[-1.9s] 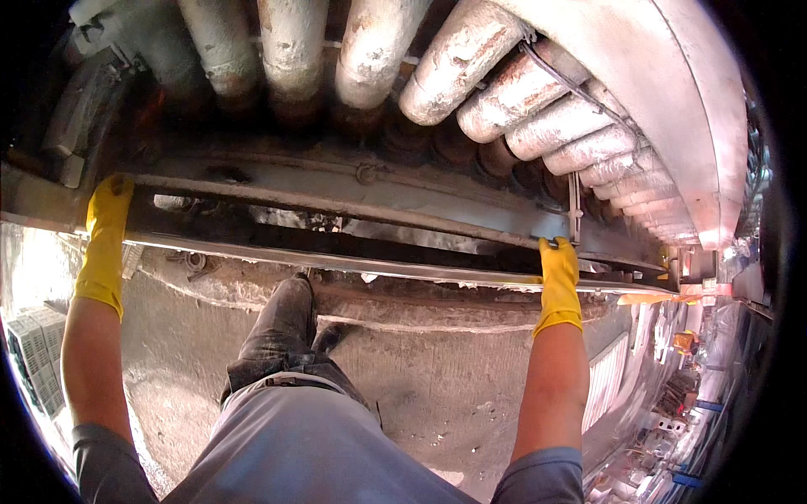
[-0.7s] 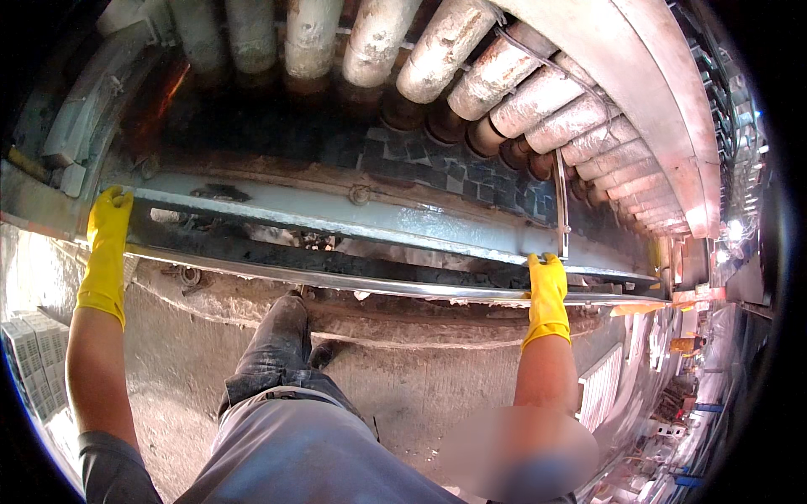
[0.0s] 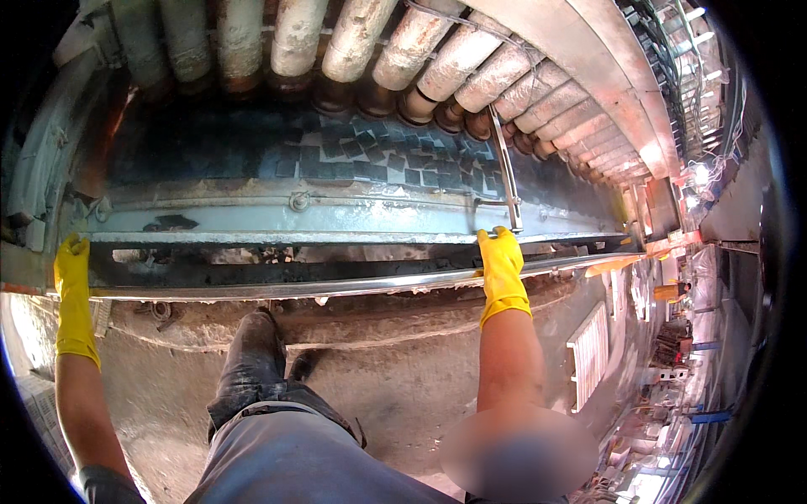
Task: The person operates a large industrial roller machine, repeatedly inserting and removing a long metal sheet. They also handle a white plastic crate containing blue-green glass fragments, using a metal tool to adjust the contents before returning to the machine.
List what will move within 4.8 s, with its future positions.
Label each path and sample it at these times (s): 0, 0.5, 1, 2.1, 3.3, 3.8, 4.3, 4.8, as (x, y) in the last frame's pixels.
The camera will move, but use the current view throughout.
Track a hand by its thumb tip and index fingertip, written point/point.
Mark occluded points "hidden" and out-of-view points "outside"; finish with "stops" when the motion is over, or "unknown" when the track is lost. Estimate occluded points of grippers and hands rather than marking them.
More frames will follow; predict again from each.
left hand: (81, 240)/(74, 235) (87, 255)/(79, 250) (85, 242)/(76, 238) (85, 201)/(77, 200) (98, 148)/(89, 149) (95, 162)/(85, 162) (88, 188)/(80, 188) (86, 199)/(78, 196)
right hand: (483, 230)/(499, 231) (490, 247)/(503, 247) (488, 236)/(505, 235) (485, 204)/(500, 204) (476, 162)/(493, 167) (478, 171)/(494, 176) (483, 195)/(499, 196) (486, 202)/(500, 205)

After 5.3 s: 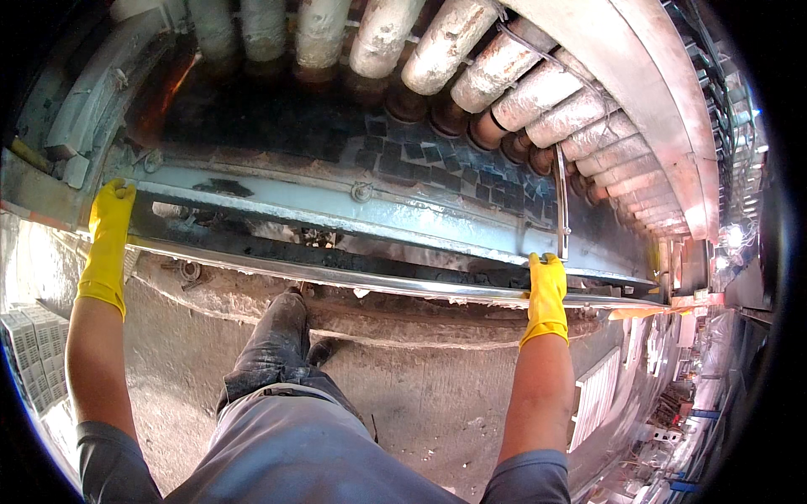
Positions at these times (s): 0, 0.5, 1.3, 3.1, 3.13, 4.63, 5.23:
left hand: (131, 187)/(120, 181) (128, 201)/(118, 196) (125, 219)/(115, 213) (143, 140)/(134, 137) (144, 138)/(134, 136) (146, 132)/(135, 131) (139, 158)/(128, 154)
right hand: (533, 255)/(545, 256) (534, 268)/(545, 268) (531, 281)/(543, 282) (535, 215)/(549, 219) (535, 213)/(548, 218) (534, 210)/(548, 215) (535, 229)/(546, 234)

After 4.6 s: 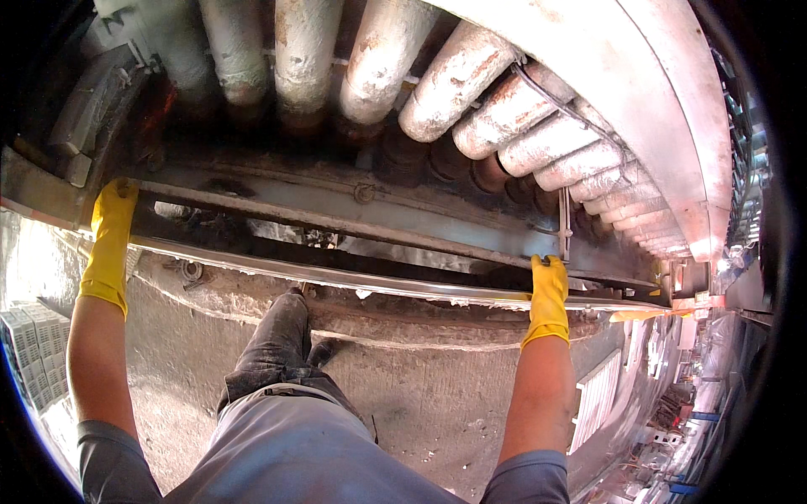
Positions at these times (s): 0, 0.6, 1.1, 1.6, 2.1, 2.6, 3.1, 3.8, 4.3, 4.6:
left hand: (132, 184)/(122, 180) (129, 211)/(118, 205) (126, 225)/(115, 219) (124, 251)/(113, 243) (123, 264)/(112, 257) (123, 271)/(112, 263) (124, 240)/(113, 233) (126, 221)/(115, 215) (133, 193)/(123, 190) (137, 176)/(128, 173)
right hand: (535, 255)/(550, 257) (535, 275)/(546, 277) (533, 291)/(545, 291) (530, 311)/(542, 309) (528, 324)/(540, 321) (528, 326)/(540, 324) (533, 300)/(545, 300) (533, 285)/(546, 286) (537, 261)/(549, 264) (538, 247)/(551, 251)

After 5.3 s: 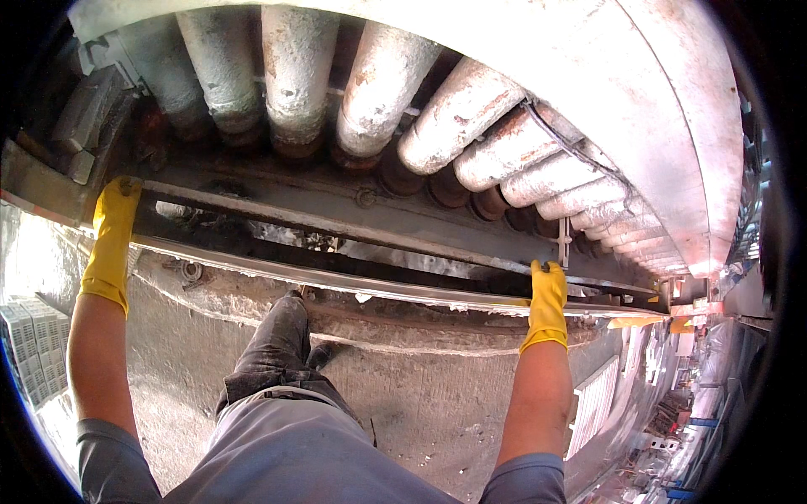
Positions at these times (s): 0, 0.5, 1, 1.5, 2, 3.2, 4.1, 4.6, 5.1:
left hand: (136, 184)/(127, 180) (127, 214)/(118, 208) (125, 237)/(116, 229) (123, 249)/(112, 240) (122, 271)/(110, 262) (121, 287)/(110, 278) (122, 250)/(111, 241) (125, 229)/(116, 222) (130, 200)/(121, 194)
right hand: (535, 261)/(549, 264) (534, 285)/(547, 286) (532, 304)/(543, 303) (528, 318)/(539, 315) (524, 335)/(536, 333) (520, 353)/(531, 348) (529, 320)/(539, 318) (532, 297)/(545, 296) (535, 274)/(548, 276)

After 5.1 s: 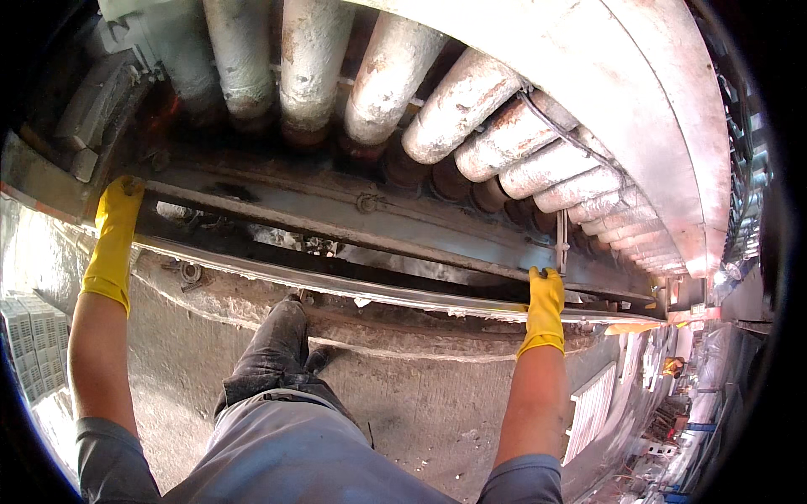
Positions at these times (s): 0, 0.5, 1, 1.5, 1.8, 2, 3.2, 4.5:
left hand: (138, 184)/(128, 178) (145, 169)/(134, 165) (138, 187)/(127, 183) (132, 211)/(123, 205) (131, 220)/(120, 212) (128, 228)/(118, 221) (124, 277)/(113, 267) (128, 236)/(117, 227)
right hand: (534, 267)/(546, 270) (535, 255)/(548, 258) (533, 269)/(546, 272) (531, 288)/(545, 289) (531, 294)/(541, 295) (529, 305)/(542, 304) (520, 345)/(533, 341) (529, 311)/(540, 311)

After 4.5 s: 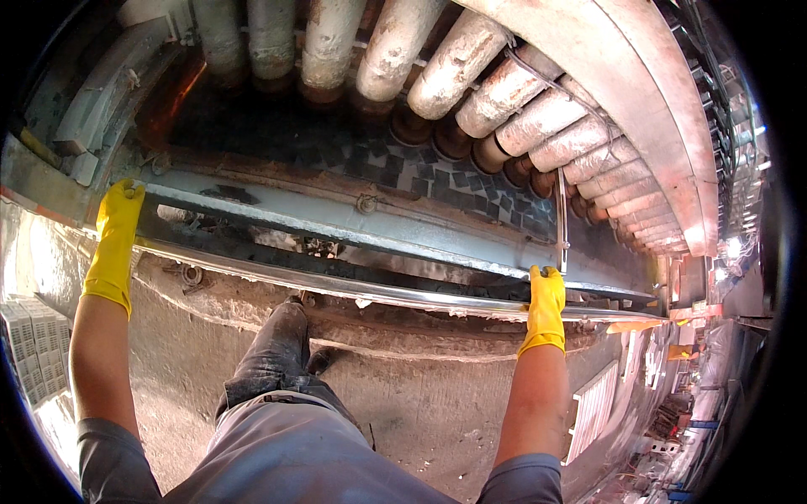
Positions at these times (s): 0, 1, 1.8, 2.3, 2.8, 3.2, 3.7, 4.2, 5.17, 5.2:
left hand: (139, 187)/(129, 181) (154, 144)/(144, 143) (163, 125)/(152, 124) (151, 147)/(141, 144) (147, 166)/(137, 163) (142, 182)/(132, 177) (136, 201)/(125, 195) (132, 222)/(121, 215) (133, 204)/(124, 199) (132, 202)/(124, 197)
right hand: (534, 267)/(545, 270) (536, 232)/(547, 237) (535, 214)/(547, 220) (534, 233)/(547, 238) (535, 248)/(548, 251) (534, 261)/(546, 263) (533, 279)/(543, 280) (531, 294)/(540, 296) (531, 281)/(542, 283) (532, 279)/(543, 280)

